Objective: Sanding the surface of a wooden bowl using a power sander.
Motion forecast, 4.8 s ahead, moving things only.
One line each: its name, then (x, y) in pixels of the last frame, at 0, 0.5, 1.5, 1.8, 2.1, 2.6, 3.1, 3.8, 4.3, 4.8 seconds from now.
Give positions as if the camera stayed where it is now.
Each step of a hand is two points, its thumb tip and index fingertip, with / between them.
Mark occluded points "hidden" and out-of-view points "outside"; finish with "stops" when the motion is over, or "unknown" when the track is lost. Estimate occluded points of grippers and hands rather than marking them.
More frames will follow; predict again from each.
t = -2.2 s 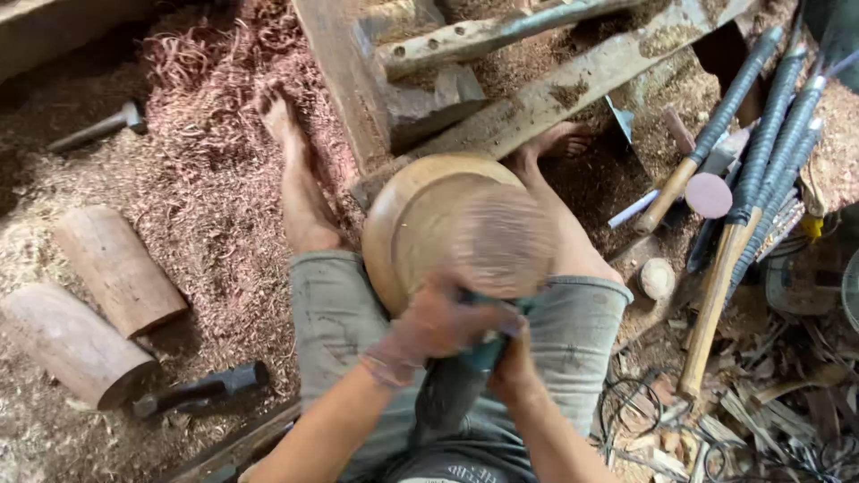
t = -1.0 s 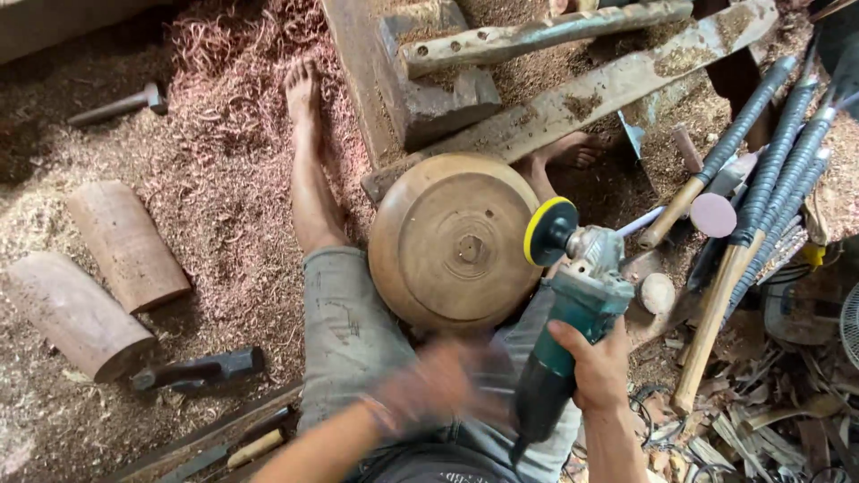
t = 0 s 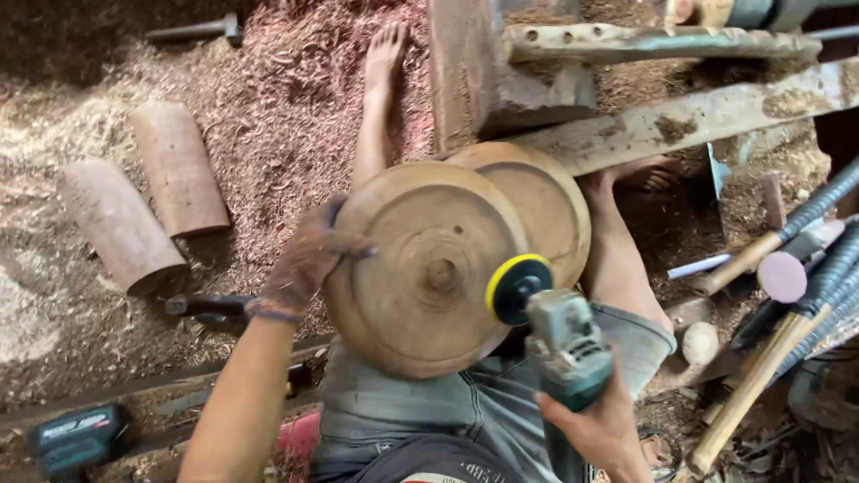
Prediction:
teal power sander with yellow-rimmed pad: (569, 349) (479, 316) (488, 325) (496, 332) (457, 313) (471, 312) (483, 319) (472, 319) (503, 333) (466, 324)
shallow round wooden bowl: (428, 270) (412, 257) (412, 253) stops
left hand: (375, 246)/(373, 209) (347, 216)/(350, 193) (346, 213)/(348, 194) (343, 210)/(345, 196) (345, 210)/(344, 189) (343, 210)/(346, 191) (345, 210)/(347, 194) (341, 215)/(346, 192) (342, 209)/(344, 192) (348, 214)/(344, 193)
right hand: (540, 400)/(582, 340) (473, 368)/(503, 294) (494, 377)/(508, 299) (499, 382)/(521, 304) (469, 364)/(473, 284) (485, 363)/(487, 288) (495, 371)/(503, 289) (483, 368)/(487, 293) (512, 384)/(519, 305) (484, 374)/(479, 296)

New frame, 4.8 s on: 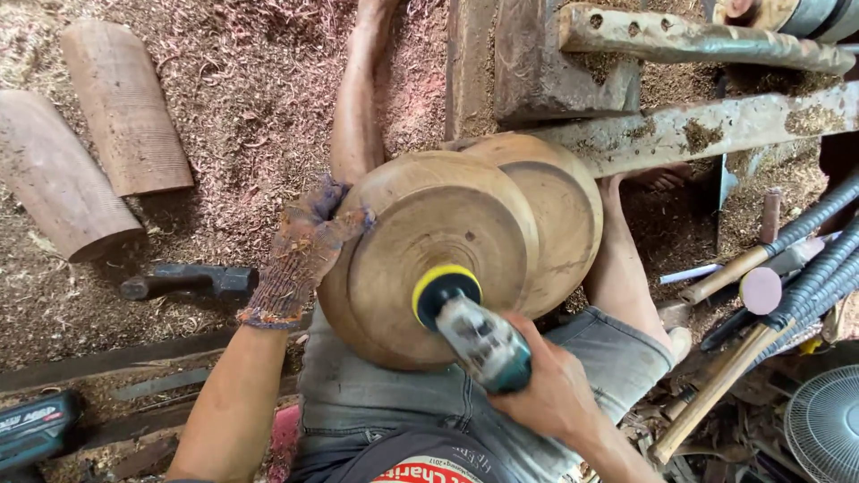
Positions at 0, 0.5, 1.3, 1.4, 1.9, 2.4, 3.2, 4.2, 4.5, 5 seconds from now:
teal power sander with yellow-rimmed pad: (483, 345) (502, 315) (499, 361) (483, 345) (514, 339) (507, 321) (507, 346) (586, 341) (561, 292) (506, 308)
shallow round wooden bowl: (428, 260) (428, 259) (429, 263) (431, 263) (430, 263) (428, 260) (431, 260) (410, 203) (412, 211) (407, 215)
left hand: (366, 221)/(358, 189) (358, 219)/(358, 197) (367, 223)/(364, 195) (367, 223)/(364, 195) (366, 224)/(362, 193) (360, 223)/(359, 192) (368, 225)/(366, 197) (352, 175)/(358, 122) (347, 185)/(350, 133) (349, 190)/(344, 135)
right hand: (499, 400)/(500, 317) (510, 370)/(525, 286) (510, 415)/(516, 327) (497, 401)/(501, 312) (515, 391)/(536, 315) (508, 372)/(525, 293) (511, 398)/(530, 312) (566, 391)/(616, 318) (554, 344)/(584, 267) (521, 359)/(521, 278)

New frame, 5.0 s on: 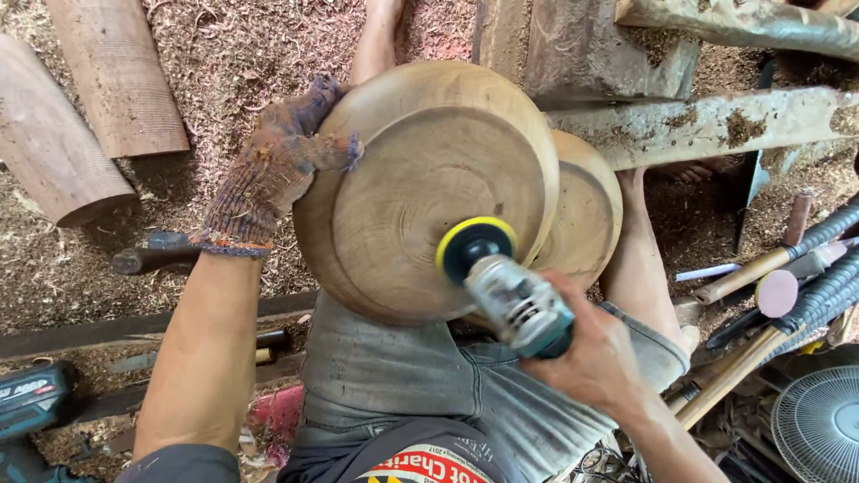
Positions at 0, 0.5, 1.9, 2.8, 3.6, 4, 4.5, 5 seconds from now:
teal power sander with yellow-rimmed pad: (519, 305) (544, 298) (497, 340) (496, 282) (506, 254) (540, 289) (535, 307) (512, 334)
shallow round wooden bowl: (425, 193) (425, 194) (433, 200) (442, 194) stops
left hand: (361, 158)/(361, 91) (361, 156)/(363, 95) (364, 137)/(371, 108) (358, 138)/(366, 109) (354, 150)/(358, 104) stops
right hand: (530, 360)/(540, 275) (550, 364)/(559, 272) (520, 395)/(518, 295) (501, 339)/(518, 243) (498, 313)/(527, 216) (541, 347)/(560, 259) (537, 363)/(562, 275) (522, 390)/(537, 303)

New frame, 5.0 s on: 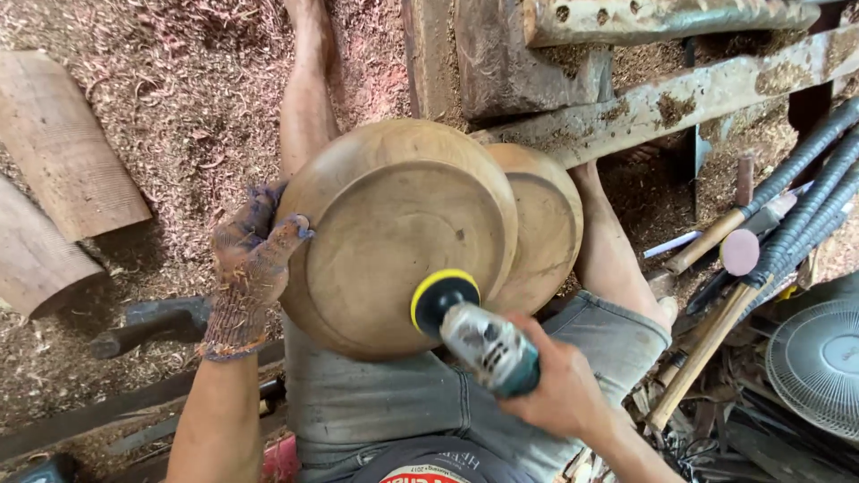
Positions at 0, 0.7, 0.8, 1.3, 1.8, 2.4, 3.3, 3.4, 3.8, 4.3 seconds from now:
teal power sander with yellow-rimmed pad: (489, 350) (491, 338) (494, 317) (505, 307) (497, 294) (597, 298) (550, 339) (546, 329) (499, 284) (514, 276)
shallow round wooden bowl: (397, 239) (395, 237) (396, 237) (395, 241) (400, 245) (398, 238) (415, 243) stops
left hand: (304, 224)/(294, 184) (298, 225)/(289, 185) (299, 224)/(288, 187) (302, 227)/(293, 188) (308, 228)/(296, 185) (297, 229)/(294, 214) (317, 292)/(321, 253) (302, 257)/(310, 265) (305, 243)/(318, 230) (300, 248)/(310, 248)
right hand: (508, 400)/(505, 317) (505, 391)/(511, 301) (504, 371)/(514, 281) (515, 359)/(527, 270) (510, 351)/(519, 260) (571, 351)/(617, 283) (531, 390)/(579, 320) (530, 378)/(576, 309) (495, 340)/(523, 259) (499, 332)/(530, 255)

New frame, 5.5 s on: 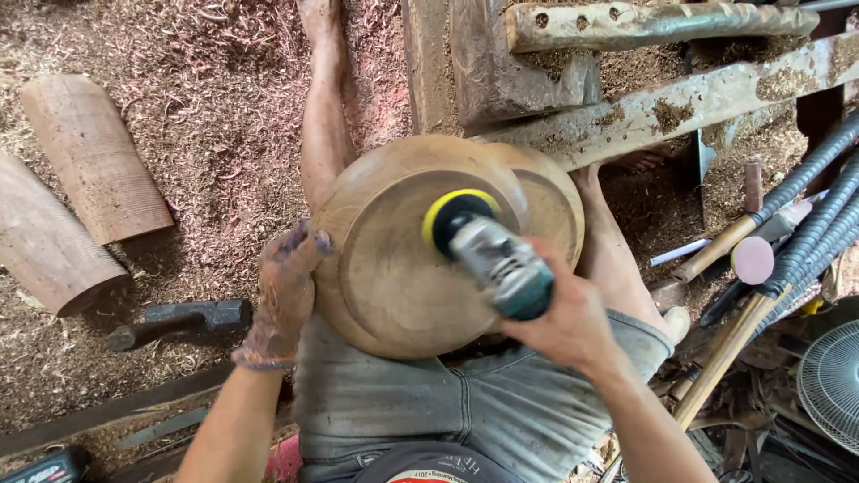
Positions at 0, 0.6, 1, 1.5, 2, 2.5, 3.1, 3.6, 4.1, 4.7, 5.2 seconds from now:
teal power sander with yellow-rimmed pad: (501, 266) (611, 359) (538, 355) (482, 317) (487, 317) (476, 308) (477, 308) (460, 289) (455, 283) (476, 305) (494, 315)
shallow round wooden bowl: (419, 247) (424, 243) (426, 261) (424, 257) (421, 258) (423, 258) (420, 259) (422, 258) (425, 261) (437, 262) (427, 243)
left hand: (336, 232)/(333, 221) (349, 192)/(338, 215) (337, 252)/(333, 228) (332, 253)/(329, 226) (328, 252)/(327, 228) (330, 254)/(324, 226) (333, 253)/(339, 232) (333, 251)/(338, 231) (339, 254)/(346, 241) (390, 190)/(382, 169) (326, 252)/(327, 228)
right hand: (493, 320)/(520, 242) (582, 408)/(624, 354) (528, 408)/(564, 334) (486, 372)/(502, 292) (496, 370)/(510, 289) (485, 361)/(498, 278) (487, 365)/(491, 280) (456, 343)/(476, 257) (463, 340)/(477, 257) (488, 366)/(504, 280) (510, 373)/(514, 289)

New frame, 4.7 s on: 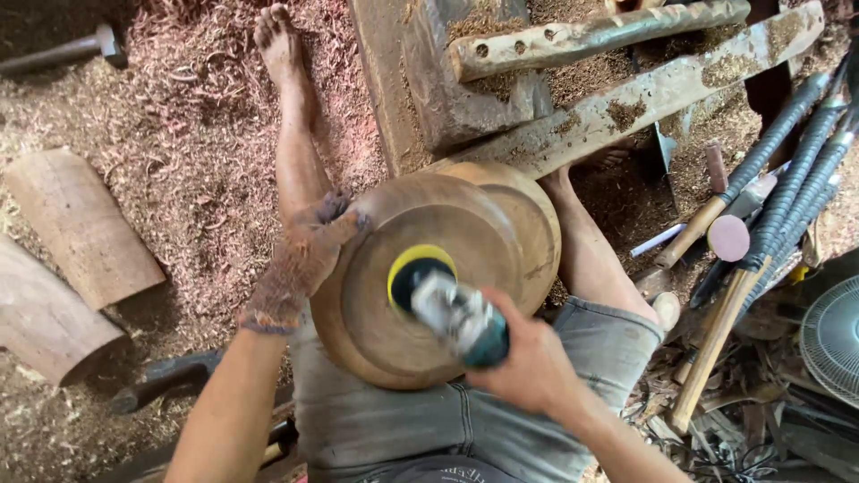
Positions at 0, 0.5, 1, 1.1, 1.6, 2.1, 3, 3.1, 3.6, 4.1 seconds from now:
teal power sander with yellow-rimmed pad: (458, 318) (478, 325) (444, 333) (451, 350) (462, 366) (459, 370) (468, 341) (471, 373) (473, 369) (469, 365)
shallow round wooden bowl: (416, 282) (406, 266) (414, 269) (414, 272) (417, 273) (425, 278) (431, 282) stops
left hand: (362, 221)/(355, 203) (311, 286)/(310, 264) (317, 291)/(312, 277) (317, 293)/(320, 281) (335, 208)/(340, 195) (363, 225)/(369, 221) (339, 263)/(339, 261) (355, 226)/(363, 242) (392, 207)/(394, 203) (344, 254)/(346, 252)
right hand: (477, 375)/(481, 290) (500, 379)/(494, 299) (465, 376)/(459, 297) (472, 397)/(468, 313) (484, 416)/(481, 331) (482, 419)/(477, 335) (484, 389)/(487, 307) (492, 421)/(489, 338) (497, 417)/(492, 335) (492, 413)/(487, 333)

